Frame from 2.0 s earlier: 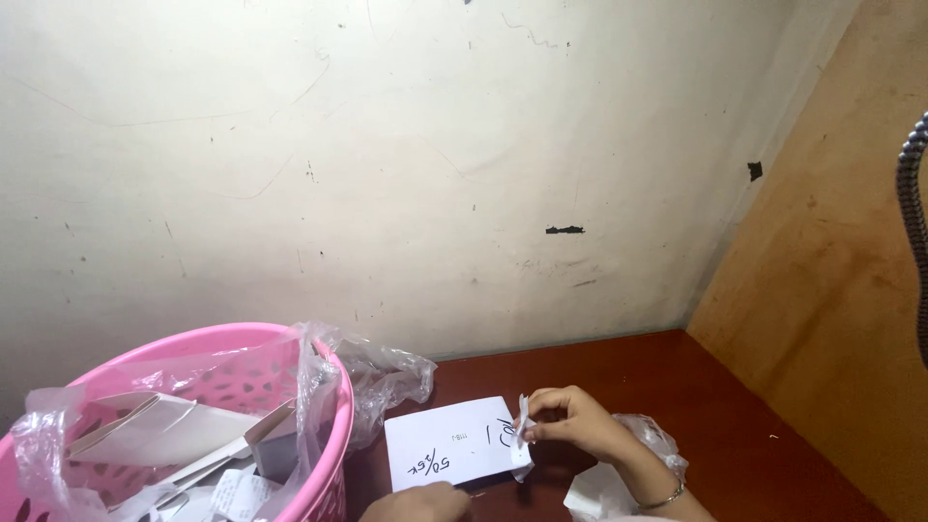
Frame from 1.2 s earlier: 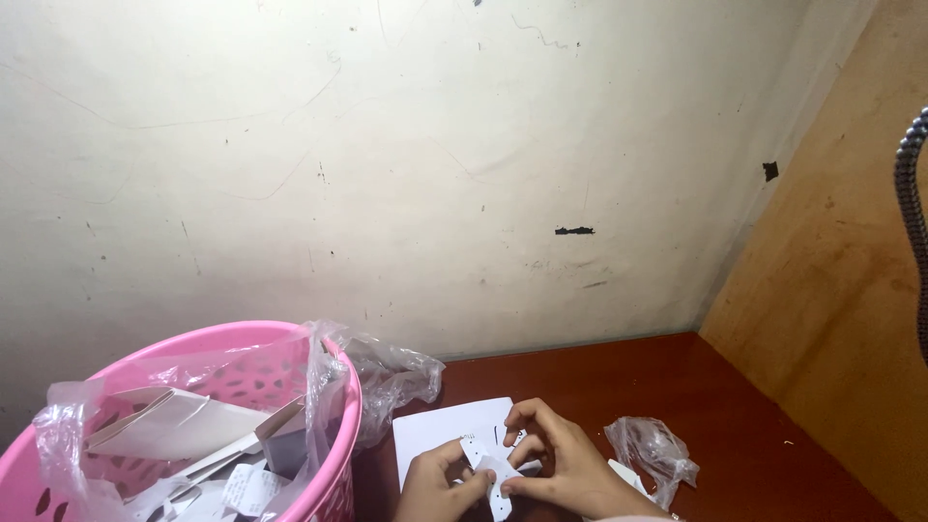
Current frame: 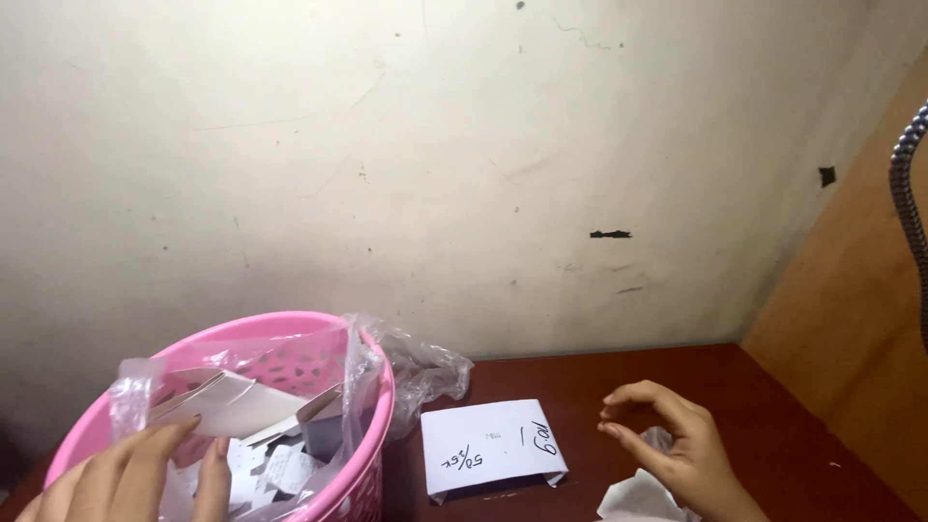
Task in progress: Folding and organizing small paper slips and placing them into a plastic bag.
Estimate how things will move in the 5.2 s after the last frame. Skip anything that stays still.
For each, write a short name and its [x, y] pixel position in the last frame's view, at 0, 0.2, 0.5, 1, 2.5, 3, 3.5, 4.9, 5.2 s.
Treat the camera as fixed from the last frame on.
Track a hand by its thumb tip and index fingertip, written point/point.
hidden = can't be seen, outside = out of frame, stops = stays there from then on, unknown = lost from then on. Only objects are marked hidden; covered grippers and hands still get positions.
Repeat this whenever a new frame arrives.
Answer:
folded white cardboard piece: [638, 500] [638, 500] [659, 483] [594, 428] [531, 488] [525, 494] [540, 410] [509, 396] [519, 394]
left hand: [210, 459]/[180, 430] [236, 458]/[220, 438] unknown
right hand: [612, 433]/[610, 409] [615, 433]/[608, 410] [653, 462]/[647, 445] [618, 427]/[604, 414] [530, 479]/[551, 515] [520, 489]/[552, 516] [545, 437]/[539, 422] [499, 380]/[500, 379] [500, 380]/[497, 376]

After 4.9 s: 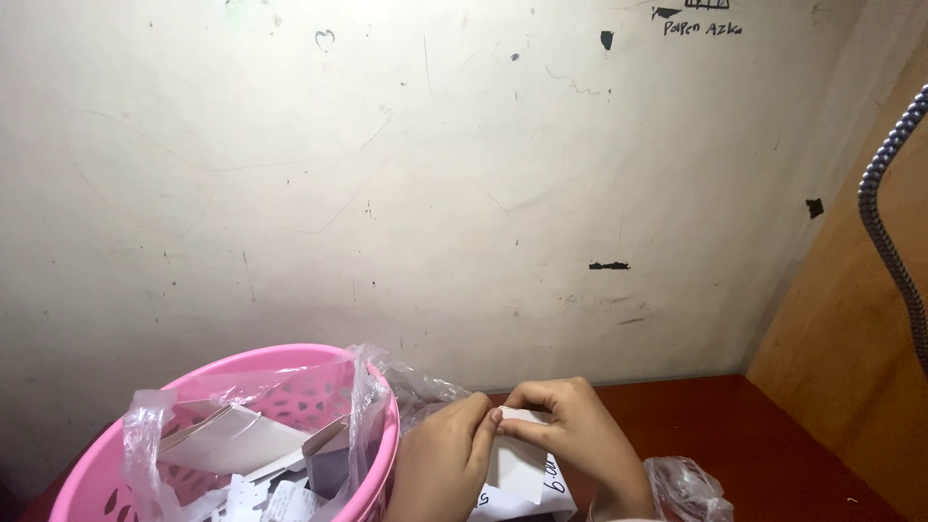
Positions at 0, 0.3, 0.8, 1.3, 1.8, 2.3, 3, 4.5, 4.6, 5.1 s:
folded white cardboard piece: [516, 454] [519, 451] [509, 452] [512, 452] [510, 459] [523, 433] [521, 436] [512, 423] [512, 424] [506, 429]
left hand: [491, 416]/[484, 437] [491, 417]/[494, 426] [489, 411]/[483, 424] [491, 406]/[488, 424] [485, 403]/[490, 421] [488, 401]/[499, 415] [495, 410]/[503, 417] [488, 407]/[496, 411] stops
right hand: [503, 427]/[504, 426] [504, 427]/[501, 422] [497, 418]/[492, 417] [501, 419]/[499, 416] [494, 422]/[509, 433] [512, 422]/[511, 396] [507, 421]/[512, 404] [510, 417]/[514, 390] [506, 415]/[511, 392] [508, 422]/[509, 413]

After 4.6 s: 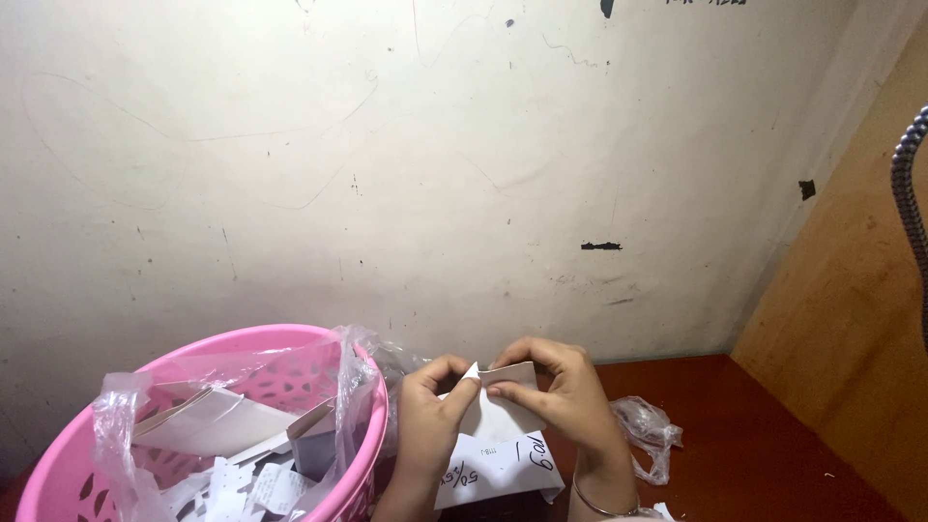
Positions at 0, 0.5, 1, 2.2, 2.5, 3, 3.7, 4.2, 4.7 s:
folded white cardboard piece: [497, 402] [491, 406] [498, 377] [501, 370] [493, 379] [488, 386] [499, 395] [499, 372] [512, 362]
left hand: [472, 383]/[481, 385] [470, 382]/[479, 382] [477, 376]/[483, 370] [484, 378]/[488, 366] [480, 380]/[483, 379] [471, 379]/[480, 372] [471, 380]/[480, 374] [484, 373]/[491, 361] [491, 372]/[496, 360]
right hand: [491, 392]/[497, 370] [493, 400]/[495, 390] [498, 386]/[500, 349] [511, 388]/[509, 343] [504, 389]/[510, 364] [500, 399]/[514, 382] [521, 417]/[539, 408] [511, 376]/[508, 355] [514, 359]/[514, 338]

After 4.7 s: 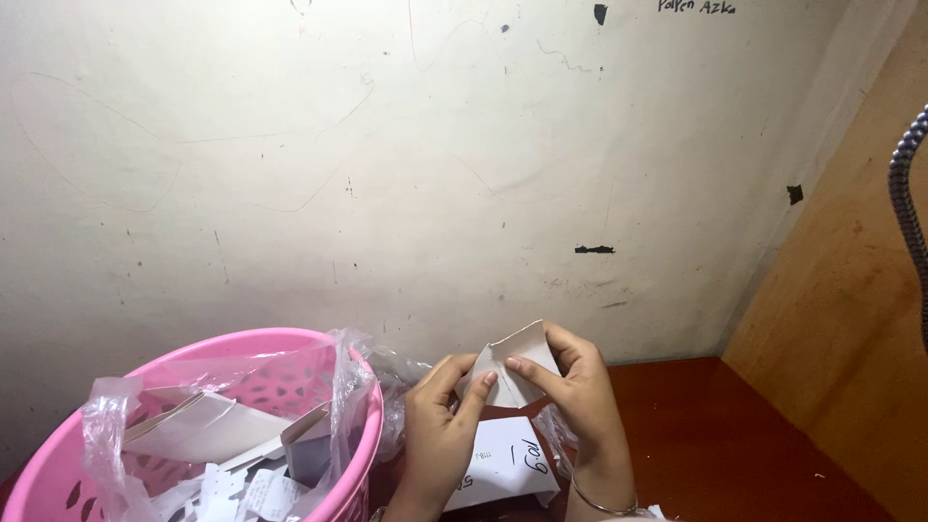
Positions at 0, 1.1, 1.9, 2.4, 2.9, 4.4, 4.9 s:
folded white cardboard piece: [510, 368] [507, 368] [505, 371] [504, 370] [504, 371] [519, 388] [510, 391]
left hand: [490, 379]/[495, 367] [483, 378]/[488, 368] [483, 379]/[489, 369] [483, 380]/[490, 369] [484, 379]/[492, 370] [499, 392]/[502, 387] [495, 408]/[496, 387]
right hand: [513, 366]/[513, 344] [512, 366]/[511, 339] [508, 370]/[511, 351] [507, 369]/[510, 355] [507, 368]/[509, 356] [519, 369]/[516, 362] [510, 386]/[519, 340]

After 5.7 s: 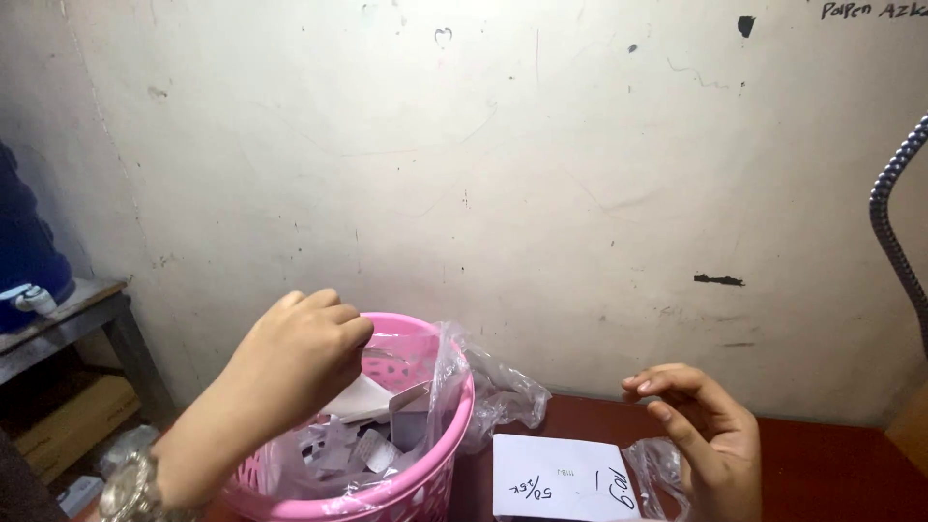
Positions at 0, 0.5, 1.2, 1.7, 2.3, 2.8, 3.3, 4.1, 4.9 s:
folded white cardboard piece: [459, 366] [383, 344] [383, 358] [382, 370] stops
small crumpled clear plastic bag: [655, 476] [655, 476] [655, 476] [655, 476] [703, 485] [691, 436] [660, 426] [671, 414] [692, 418]
left hand: [364, 348]/[348, 351] [361, 343]/[363, 343] [406, 417]/[407, 379] outside outside [662, 444]/[677, 431] [634, 424]/[646, 408] [638, 430]/[604, 354] [611, 452]/[654, 414]
right hand: [654, 409]/[644, 398] [665, 412]/[655, 405] [769, 440]/[753, 415] [869, 513]/[845, 483] outside [840, 442]/[833, 427] [633, 429]/[640, 383] [690, 412]/[664, 379] [687, 410]/[669, 410]

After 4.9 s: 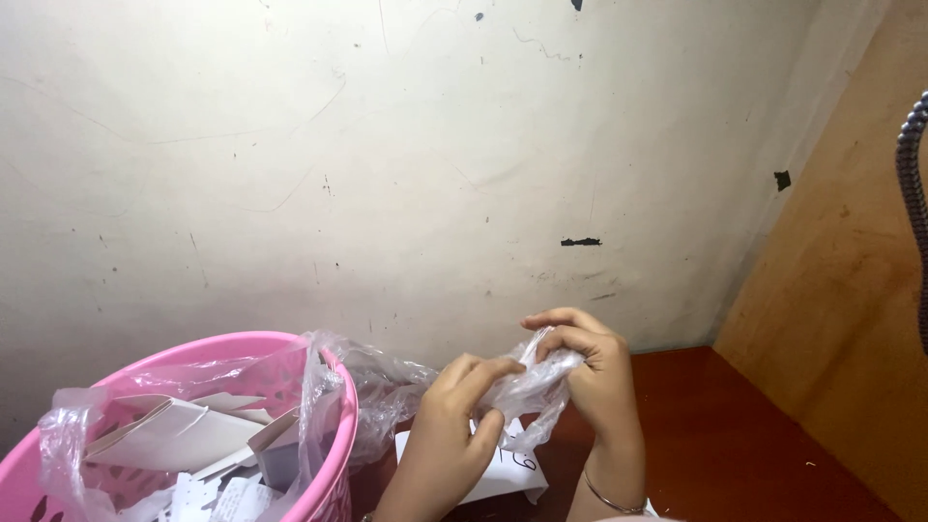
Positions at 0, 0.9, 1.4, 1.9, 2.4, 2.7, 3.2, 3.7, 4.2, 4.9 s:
small crumpled clear plastic bag: [532, 386] [510, 427] [490, 379] outside outside hidden hidden hidden hidden hidden
left hand: [487, 421]/[521, 373] [493, 446]/[514, 395] [503, 411]/[507, 370] outside/[344, 517] [123, 441]/[123, 455] [68, 465]/[74, 469] [148, 477]/[139, 482] outside [266, 480]/[276, 480] outside
right hand: [552, 359]/[536, 364] [510, 433]/[505, 389] [553, 426]/[499, 326] [557, 401]/[527, 334] [554, 399]/[528, 340] [580, 402]/[557, 339] [629, 400]/[598, 341] [640, 407]/[613, 355] [658, 389]/[645, 349] [803, 491]/[783, 479]

